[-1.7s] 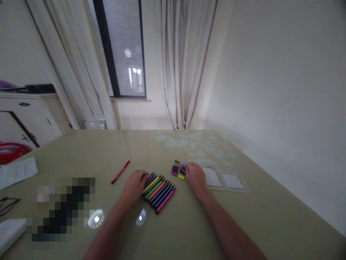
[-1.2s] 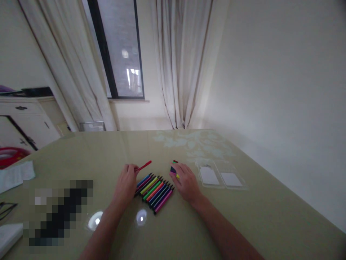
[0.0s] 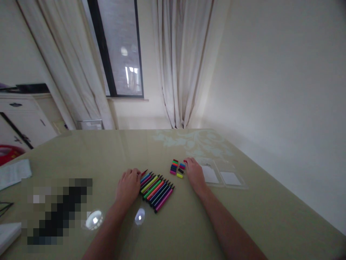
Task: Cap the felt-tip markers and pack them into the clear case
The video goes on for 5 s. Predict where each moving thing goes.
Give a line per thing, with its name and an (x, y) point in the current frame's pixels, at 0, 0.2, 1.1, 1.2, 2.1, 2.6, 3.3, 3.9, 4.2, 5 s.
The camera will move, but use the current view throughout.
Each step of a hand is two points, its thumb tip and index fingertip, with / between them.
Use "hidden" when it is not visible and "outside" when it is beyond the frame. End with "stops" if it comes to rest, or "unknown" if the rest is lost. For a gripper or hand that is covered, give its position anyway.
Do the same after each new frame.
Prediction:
red marker: (142, 174) (140, 175) (132, 180) (130, 178) (136, 170) stops
yellow marker: (150, 184) (150, 184) (150, 184) (150, 184) (150, 184) (150, 184) (150, 184) (150, 184) (150, 184) (140, 172)
orange marker: (155, 191) (155, 191) (153, 178) (151, 176) hidden hidden hidden hidden (142, 180) (142, 180)
clear plastic case: (220, 175) (220, 175) (220, 175) (220, 175) (219, 174) (210, 177) stops
yellow marker cap: (180, 176) (180, 176) (180, 176) (180, 176) (180, 176) (180, 176) (180, 176) (180, 176) (179, 175) (181, 167)
left hand: (139, 173)/(140, 175) (144, 173)/(143, 177) (161, 184)/(146, 169) (157, 181)/(143, 168) (157, 180)/(143, 166) (156, 180)/(145, 166) (158, 181)/(150, 167) (153, 180)/(149, 181) (130, 168)/(131, 167) (133, 173)/(134, 176)
right hand: (187, 162)/(184, 163) (187, 165)/(184, 164) (186, 167)/(181, 163) (186, 167)/(181, 163) (191, 165)/(195, 160) (185, 166)/(187, 161) (178, 170)/(179, 162) (183, 171)/(182, 172) (181, 174)/(180, 174) (181, 168)/(181, 168)

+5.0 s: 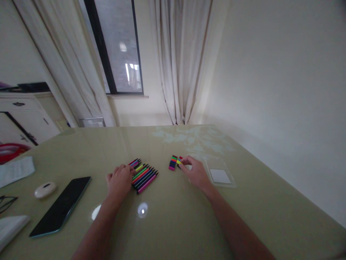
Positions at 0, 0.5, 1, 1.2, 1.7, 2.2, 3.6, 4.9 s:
yellow marker: (139, 168) (141, 166) (156, 165) (161, 167) (163, 168) (166, 171) (172, 196) (172, 196)
black marker: (146, 181) (146, 181) (146, 181) (146, 181) (146, 181) (146, 181) (146, 181) (151, 195)
yellow marker cap: (179, 162) (180, 160) (179, 160) (178, 162) (174, 166) (174, 170) (184, 195) (184, 195)
black marker cap: (179, 167) (179, 167) (179, 167) hidden hidden hidden (179, 168) (176, 157)
left hand: (133, 169)/(133, 172) (135, 167)/(135, 170) (151, 166)/(154, 165) (156, 170)/(160, 168) (158, 171)/(161, 169) (160, 172)/(164, 171) (131, 170)/(131, 171) (156, 181)/(154, 182)
right hand: (180, 164)/(180, 164) (179, 161)/(181, 161) (179, 162)/(178, 160) (178, 164)/(177, 160) (174, 168)/(173, 165) (173, 170)/(172, 168) (180, 170)/(180, 169) (180, 160)/(179, 158)

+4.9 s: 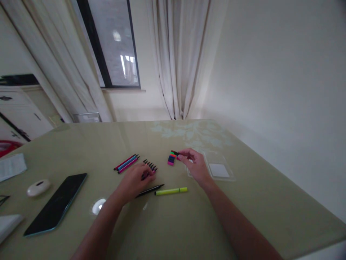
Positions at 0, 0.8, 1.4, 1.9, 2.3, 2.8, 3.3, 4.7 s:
black marker: (150, 190) (155, 168) (159, 167) (161, 169) (167, 177) (169, 188) stops
pink marker: (147, 178) (147, 178) (147, 178) (147, 178) (147, 178) (152, 175) (152, 170) (163, 166)
black marker cap: (175, 152) (173, 159) (172, 164) (171, 167) (178, 172) (179, 178) (181, 184) (181, 184)
left hand: (155, 176)/(153, 177) (159, 168)/(160, 167) (161, 169)/(160, 168) (162, 170)/(161, 169) (144, 160)/(144, 160) (154, 173)/(148, 176) (155, 169)/(152, 173) (161, 167)/(162, 166)
right hand: (179, 155)/(178, 153) (174, 162)/(173, 157) (172, 166)/(170, 162) (171, 168)/(170, 165) (174, 174)/(175, 174) (176, 183)/(177, 182) (173, 169)/(172, 166) (172, 166)/(171, 163)

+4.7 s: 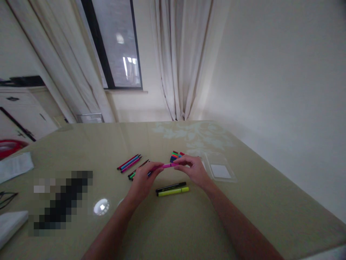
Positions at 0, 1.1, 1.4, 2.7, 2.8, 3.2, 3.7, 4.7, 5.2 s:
pink marker: (165, 166) (169, 178) (169, 183) stops
orange marker: (144, 170) (144, 170) (146, 168) (156, 161) (158, 162) (161, 165) (166, 166) (167, 179) (168, 179)
dark purple marker: (149, 175) (149, 175) (149, 175) (149, 175) hidden hidden hidden hidden (153, 169)
pink marker cap: (174, 165) (181, 174) (180, 180) stops
orange marker cap: (175, 156) (175, 156) (175, 156) (174, 159) (175, 160) (176, 159) (174, 164) (177, 177) (178, 178)
left hand: (163, 167)/(164, 166) (135, 163)/(136, 164) (142, 166)/(143, 168) (154, 162)/(154, 160) (157, 164)/(158, 162) (159, 166)/(161, 164) (163, 167)/(164, 166) (153, 171)/(152, 173) (152, 171)/(151, 171)
right hand: (174, 166)/(173, 163) (179, 175)/(179, 175) (177, 168)/(176, 169) (174, 161)/(175, 159) (174, 162)/(175, 159) (175, 162)/(176, 159) (173, 166)/(173, 163) (179, 175)/(177, 177) (174, 167)/(174, 165)

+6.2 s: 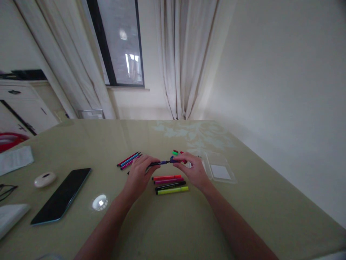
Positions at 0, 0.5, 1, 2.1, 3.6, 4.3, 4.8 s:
dark purple marker: (161, 163) (165, 166) (166, 168) (167, 176) stops
dark blue marker: hidden hidden (143, 171) (151, 158) (167, 164) (167, 173) (167, 173)
dark green marker: hidden hidden (148, 167) (148, 167) hidden (150, 166) (155, 162)
dark purple marker cap: (174, 161) (175, 165) (177, 165) (177, 174) stops
dark blue marker cap: (173, 160) (173, 160) (173, 160) (178, 158) (175, 162) (177, 168) (177, 172)
left hand: (159, 165)/(159, 164) (162, 167)/(164, 167) (139, 160)/(140, 160) (151, 160)/(149, 160) (158, 163)/(160, 162) (148, 168)/(146, 169) (155, 164)/(155, 162)

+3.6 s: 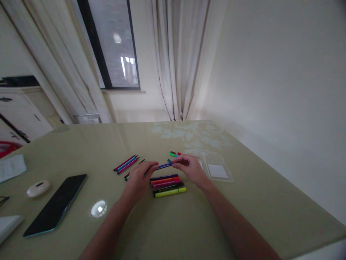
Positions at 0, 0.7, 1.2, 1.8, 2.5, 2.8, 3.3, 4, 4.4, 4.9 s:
dark blue marker: (164, 166) (164, 175) stops
dark green marker: hidden (147, 168) (152, 164) (156, 166) (163, 169) (163, 167) (165, 171) stops
bright green marker: (140, 167) (140, 167) (140, 167) (140, 167) (140, 167) (140, 167) (140, 167) (155, 162) (161, 165) (161, 166)
dark blue marker cap: (172, 163) (174, 169) (175, 173) stops
dark green marker cap: (170, 161) (170, 161) (175, 159) (174, 160) (171, 167) (172, 165) (175, 171) stops
bright green marker cap: (172, 155) (172, 155) (172, 155) (172, 155) (172, 155) (172, 155) (172, 155) (175, 159) (178, 160) (176, 163)
left hand: (155, 166)/(157, 164) (145, 171)/(144, 172) (153, 166)/(153, 164) (157, 168)/(157, 166) (158, 169)/(161, 170) (153, 164)/(154, 163) (137, 169)/(138, 169) (152, 164)/(153, 162) (158, 167)/(160, 165) (158, 168)/(160, 166)
right hand: (172, 165)/(173, 163) (170, 166)/(169, 164) (175, 161)/(173, 158) (174, 162)/(170, 157) (170, 169)/(166, 166) (171, 165)/(167, 163) (175, 161)/(172, 161) (175, 160)/(174, 159) (178, 161)/(178, 159) (176, 164)/(176, 161)

